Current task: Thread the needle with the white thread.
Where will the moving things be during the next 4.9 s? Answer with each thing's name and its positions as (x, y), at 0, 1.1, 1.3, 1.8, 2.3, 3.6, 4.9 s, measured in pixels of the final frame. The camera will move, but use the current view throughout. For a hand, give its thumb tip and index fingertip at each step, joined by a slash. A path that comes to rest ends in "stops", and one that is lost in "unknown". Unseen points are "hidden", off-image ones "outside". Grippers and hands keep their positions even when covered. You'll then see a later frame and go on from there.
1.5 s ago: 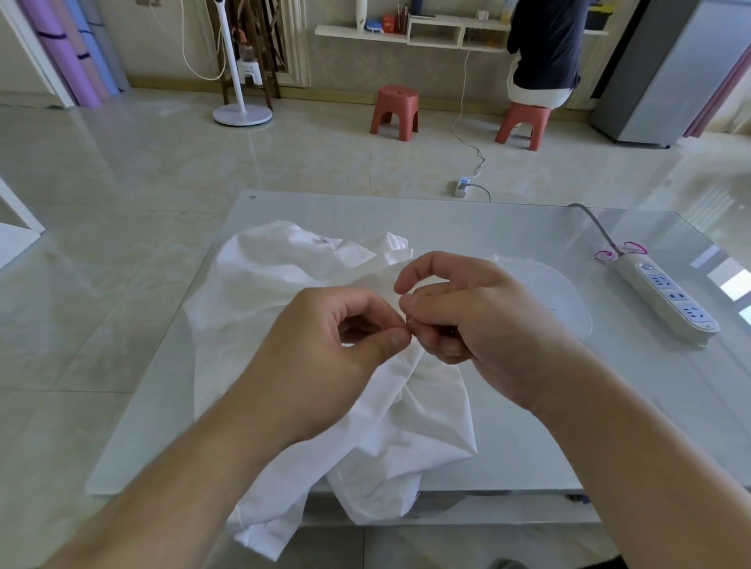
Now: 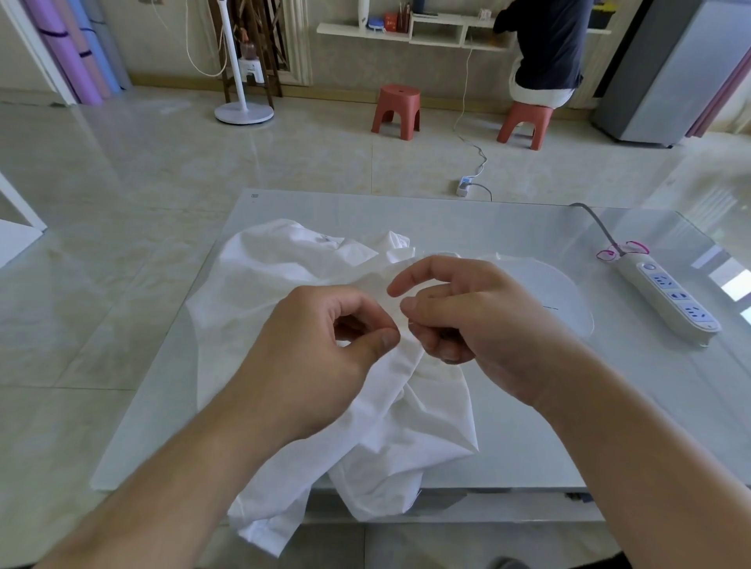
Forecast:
left hand: (394, 333)/(398, 336) (400, 342)/(406, 343) (388, 334)/(390, 335) (366, 322)/(369, 324) (406, 346)/(410, 348) (400, 335)/(402, 335) (380, 315)/(384, 315)
right hand: (408, 309)/(395, 299) (408, 315)/(394, 305) (425, 306)/(411, 303) (441, 313)/(441, 323) (413, 326)/(410, 335) (415, 310)/(421, 315) (408, 314)/(415, 321)

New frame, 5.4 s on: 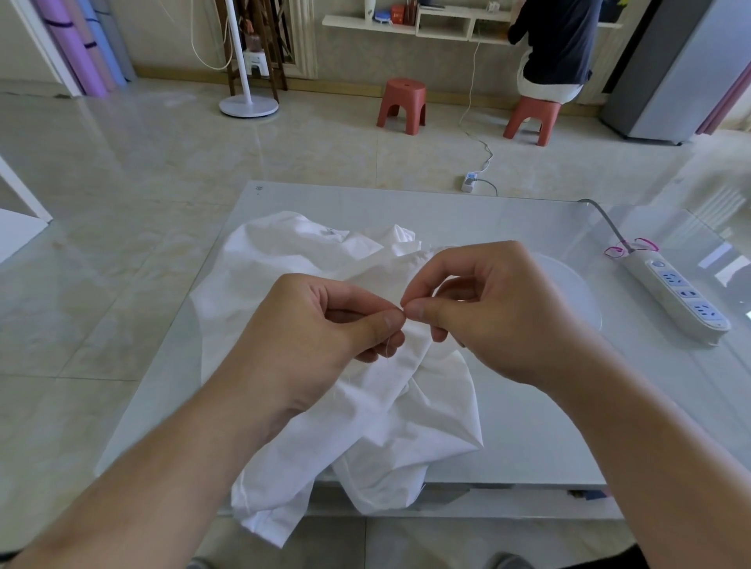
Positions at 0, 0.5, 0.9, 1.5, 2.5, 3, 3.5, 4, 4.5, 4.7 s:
white thread: (402, 313) (404, 305) (398, 304) (393, 302) (394, 324) (388, 320) (397, 316) (394, 311) (400, 308) (397, 318)
left hand: (392, 319)/(401, 318) (394, 316)/(402, 317) (387, 311)/(397, 314) (374, 296)/(377, 297) (377, 319)/(386, 319) (378, 317)/(386, 315) (376, 316)/(385, 315) (377, 312)/(385, 313) (386, 314)/(390, 310) (388, 319)/(394, 317)
right hand: (408, 307)/(415, 311) (415, 294)/(414, 299) (434, 291)/(412, 289) (422, 300)/(426, 307) (440, 297)/(434, 302) (425, 312)/(404, 310) (430, 310)/(422, 311) (413, 327)/(394, 309) (418, 306)/(421, 313) (410, 318)/(411, 327)

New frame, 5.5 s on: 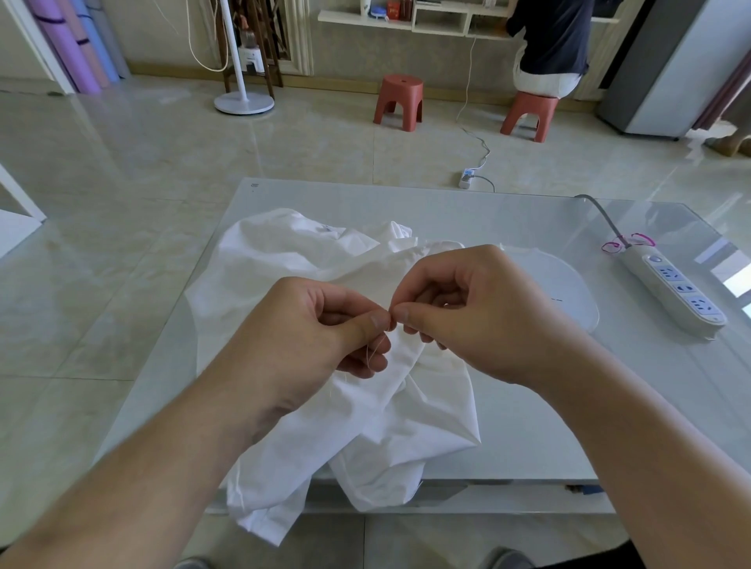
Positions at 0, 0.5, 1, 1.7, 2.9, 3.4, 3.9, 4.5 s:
white thread: (375, 343) (375, 342) (364, 344) (384, 323) (401, 321) (397, 324) (398, 316) (391, 310)
left hand: (376, 321)/(386, 329) (381, 321)/(389, 332) (373, 311)/(387, 323) (381, 314)/(393, 321) (384, 321)/(393, 329) (383, 318)/(392, 327) (386, 319)/(394, 327) (381, 305)/(398, 313)
right hand: (406, 314)/(400, 320) (406, 313)/(400, 312) (432, 295)/(408, 280) (408, 301)/(405, 305) (419, 299)/(412, 313) (447, 285)/(421, 292) (410, 302)/(410, 311) (410, 291)/(410, 302)

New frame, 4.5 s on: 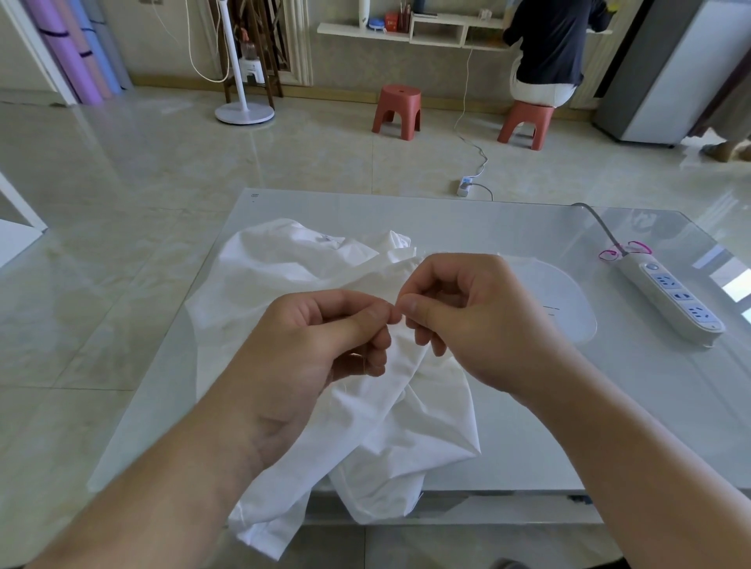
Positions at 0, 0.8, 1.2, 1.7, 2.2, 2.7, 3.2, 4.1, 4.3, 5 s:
left hand: (380, 317)/(396, 324) (360, 312)/(375, 316) (368, 307)/(378, 306) (369, 315)/(382, 326) (379, 325)/(389, 336) (367, 321)/(381, 336) (372, 331)/(379, 354) (364, 320)/(377, 336) stops
right hand: (408, 303)/(409, 313) (405, 303)/(407, 315) (388, 319)/(391, 329) (396, 307)/(397, 318) (399, 308)/(397, 319) (393, 312)/(388, 319) (397, 333)/(396, 340) (387, 323)/(391, 320) (384, 325)/(384, 321) (385, 323)/(390, 328)

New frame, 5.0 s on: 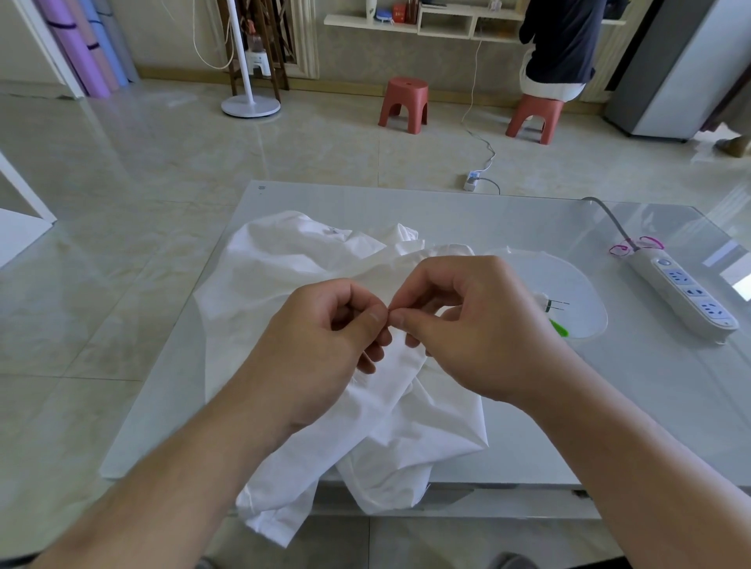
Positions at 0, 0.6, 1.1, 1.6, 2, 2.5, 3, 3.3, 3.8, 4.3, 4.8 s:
white thread: (388, 313) (391, 312) (385, 298) (384, 298) (389, 303) (392, 306) (393, 310) (388, 305) stops
left hand: (370, 315)/(382, 328) (374, 308)/(384, 321) (371, 297)/(381, 310) (371, 297)/(384, 311) (378, 300)/(388, 313) (384, 300)/(396, 305) (378, 296)/(389, 307) (375, 298)/(390, 313) (369, 297)/(382, 308) (371, 296)/(384, 305) (363, 292)/(375, 300)
right hand: (395, 315)/(400, 319) (405, 307)/(403, 321) (394, 298)/(412, 286) (402, 304)/(385, 298) (405, 297)/(394, 307) (405, 300)/(399, 317) (404, 299)/(399, 316) (401, 296)/(395, 310) (408, 303)/(393, 306) (390, 302)/(398, 311) (407, 311)/(409, 319)

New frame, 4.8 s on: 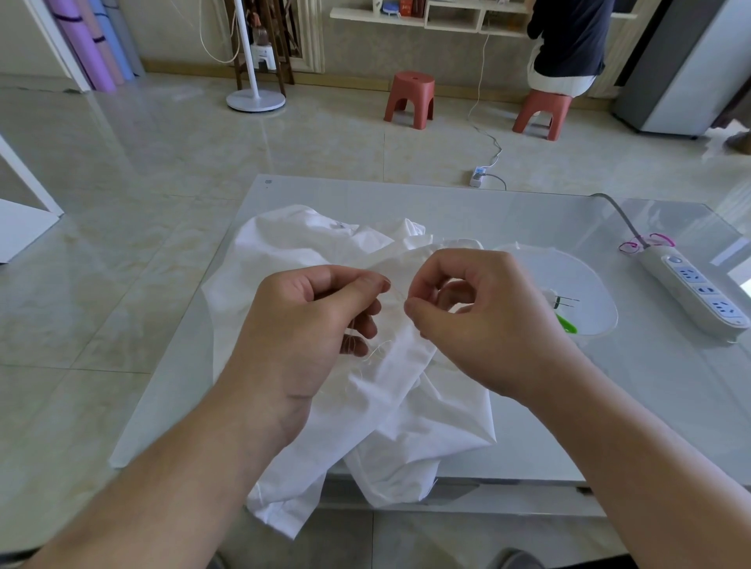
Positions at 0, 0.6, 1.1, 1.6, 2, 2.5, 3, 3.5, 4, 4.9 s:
white thread: (397, 296) (399, 306) (392, 301) (401, 308) (397, 306) (427, 297) (435, 292) (418, 293) (407, 302) (431, 289)
left hand: (373, 285)/(386, 294) (374, 290)/(386, 297) (374, 289)/(386, 296) (367, 286)/(380, 295) (386, 293)/(397, 302) (399, 303)/(413, 315) stops
right hand: (417, 305)/(419, 313) (414, 299)/(403, 316) (408, 299)/(401, 314) (438, 327)/(436, 340) (398, 316)/(395, 307) (451, 289)/(450, 300) (499, 293)/(483, 304) (510, 305)/(489, 298) (419, 299)/(410, 309) (471, 279)/(463, 295)

